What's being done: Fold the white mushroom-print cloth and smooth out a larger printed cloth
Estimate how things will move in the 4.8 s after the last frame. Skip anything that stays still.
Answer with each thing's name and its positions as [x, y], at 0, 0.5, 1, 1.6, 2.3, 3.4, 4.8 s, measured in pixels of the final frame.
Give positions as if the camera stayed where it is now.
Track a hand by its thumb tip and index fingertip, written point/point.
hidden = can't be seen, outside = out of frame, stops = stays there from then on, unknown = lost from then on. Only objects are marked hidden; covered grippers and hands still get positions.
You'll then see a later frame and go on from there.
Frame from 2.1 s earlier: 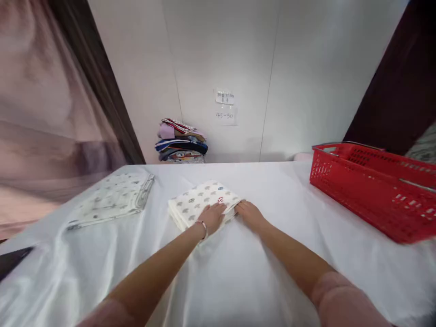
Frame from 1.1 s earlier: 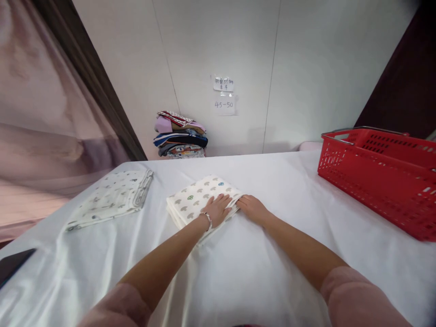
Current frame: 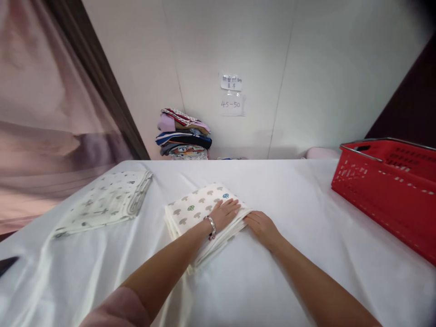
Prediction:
white mushroom-print cloth: [203, 212] [203, 216] [209, 218] [229, 213] [226, 206] stops
left hand: [237, 211]/[241, 206] [240, 217]/[243, 206] [212, 241]/[216, 229] [223, 251]/[222, 234] [193, 216]/[193, 217] [190, 219]/[191, 221] [194, 213]/[196, 217]
right hand: [248, 222]/[241, 220] [247, 210]/[237, 204] [234, 213]/[236, 201] [238, 188]/[242, 177] [223, 227]/[219, 223] [227, 237]/[222, 229] [204, 226]/[202, 222]

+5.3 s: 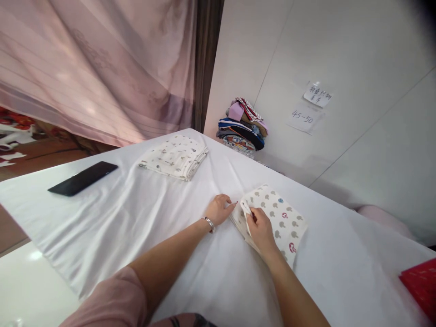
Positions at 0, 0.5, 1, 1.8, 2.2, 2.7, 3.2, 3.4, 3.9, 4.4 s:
white mushroom-print cloth: [272, 219] [272, 219] [271, 222] [248, 212] [240, 206] [258, 214] [263, 215] [268, 220] [269, 217] [266, 219]
left hand: [235, 204]/[232, 205] [236, 209]/[232, 210] [234, 202]/[232, 205] [220, 188]/[215, 184] [218, 179]/[213, 174] [235, 179]/[232, 174] [231, 203]/[228, 204] [230, 221]/[227, 223] [234, 224]/[230, 227] [231, 228]/[229, 230]
right hand: [250, 215]/[246, 214] [249, 216]/[246, 207] [244, 221]/[239, 209] [274, 268]/[265, 261] [292, 222]/[286, 218] [288, 229]/[288, 221] [271, 241]/[267, 228] [245, 243]/[239, 231] [250, 223]/[244, 221] [242, 230]/[235, 221]

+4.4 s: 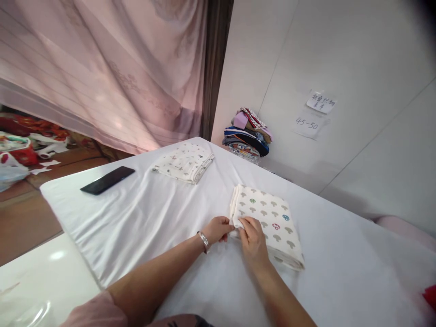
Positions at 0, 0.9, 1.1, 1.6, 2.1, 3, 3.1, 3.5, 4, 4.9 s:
white mushroom-print cloth: [266, 221] [256, 220] [256, 219] [254, 220] [254, 219] [254, 217] [253, 218] [253, 217] [255, 217] [258, 214]
right hand: [243, 230]/[236, 221] [242, 200]/[236, 197] [242, 200]/[237, 198] [242, 194]/[237, 192] [243, 188]/[238, 190] [240, 188]/[239, 187] [239, 188]/[238, 186] [241, 188]/[240, 184] [239, 192]/[239, 196] [232, 202]/[231, 203]

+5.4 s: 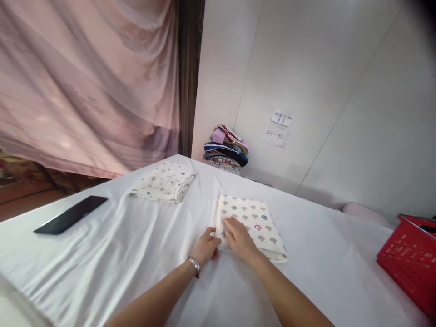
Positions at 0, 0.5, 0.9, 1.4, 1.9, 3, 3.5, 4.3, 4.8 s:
left hand: [218, 241]/[219, 234] [239, 215]/[236, 207] [238, 214]/[233, 206] [236, 206]/[231, 198] [222, 203]/[220, 199] [227, 201]/[221, 197] [257, 251]/[258, 232] [252, 250]/[257, 234] [276, 231]/[273, 222]
right hand: [229, 232]/[221, 222] [246, 220]/[244, 210] [255, 217]/[257, 210] [256, 212]/[258, 204] [271, 233]/[275, 219] [275, 223]/[273, 223] [281, 237]/[279, 225] [284, 235]/[279, 230] [281, 233]/[281, 230]

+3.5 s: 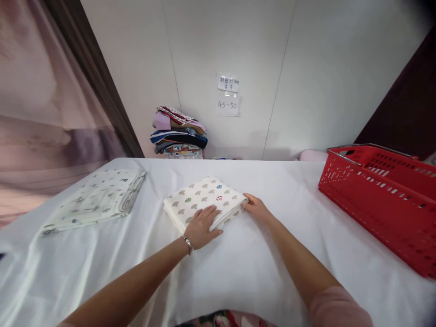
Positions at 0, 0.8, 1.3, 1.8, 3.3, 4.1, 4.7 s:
left hand: [221, 229]/[220, 211] [217, 230]/[221, 212] [238, 203]/[236, 195] [235, 200]/[234, 192] [238, 198]/[235, 189] [231, 221]/[233, 204] [224, 220]/[229, 209]
right hand: [244, 206]/[242, 195] [246, 203]/[242, 199] [244, 202]/[245, 199] [247, 202]/[244, 201] [248, 203]/[250, 203] [248, 203]/[248, 197] [248, 204]/[246, 202]

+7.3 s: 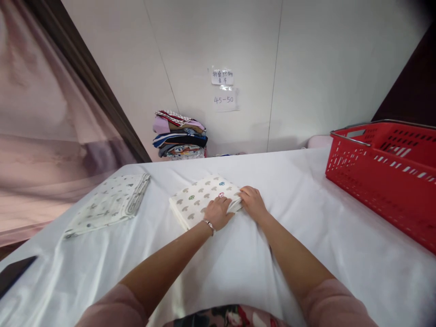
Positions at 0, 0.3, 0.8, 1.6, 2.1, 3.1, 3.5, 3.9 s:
white mushroom-print cloth: [204, 200] [205, 200] [205, 200] [206, 203] [208, 205] [212, 206] stops
left hand: [233, 213]/[232, 202] [238, 206]/[232, 201] [227, 208]/[233, 200] [225, 215]/[232, 204] [204, 241]/[215, 223] [180, 207]/[179, 212] [179, 204]/[178, 212] [176, 206]/[176, 211]

